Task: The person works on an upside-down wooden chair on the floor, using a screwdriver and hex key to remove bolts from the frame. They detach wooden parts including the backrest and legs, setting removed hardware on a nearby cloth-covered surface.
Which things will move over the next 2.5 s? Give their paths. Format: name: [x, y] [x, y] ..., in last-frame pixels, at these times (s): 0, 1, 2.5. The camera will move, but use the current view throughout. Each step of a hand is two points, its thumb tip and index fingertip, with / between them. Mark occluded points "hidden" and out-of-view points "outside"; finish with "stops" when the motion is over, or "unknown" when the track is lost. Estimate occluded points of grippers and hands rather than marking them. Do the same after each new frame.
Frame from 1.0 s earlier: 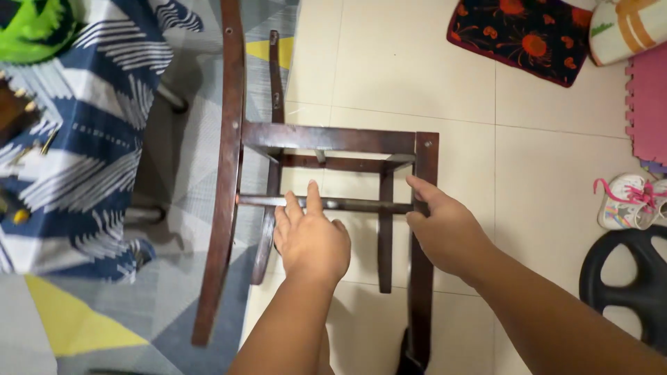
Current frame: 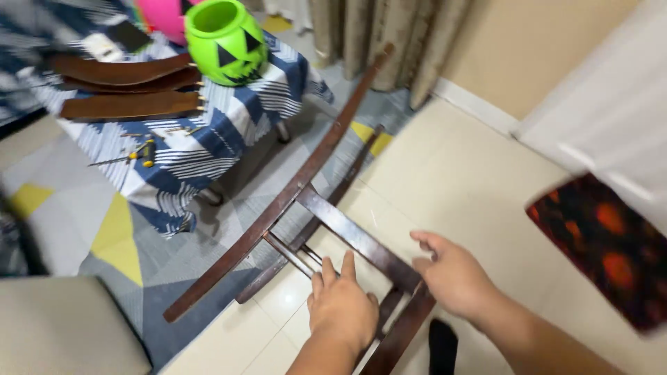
dark wooden chair frame: [339, 234] [344, 224] [294, 243]
left hand: [369, 293]/[342, 247] [440, 248]/[393, 248] [348, 235]/[318, 227]
right hand: [410, 258]/[412, 232] [447, 221]/[433, 215] [363, 244]/[355, 243]

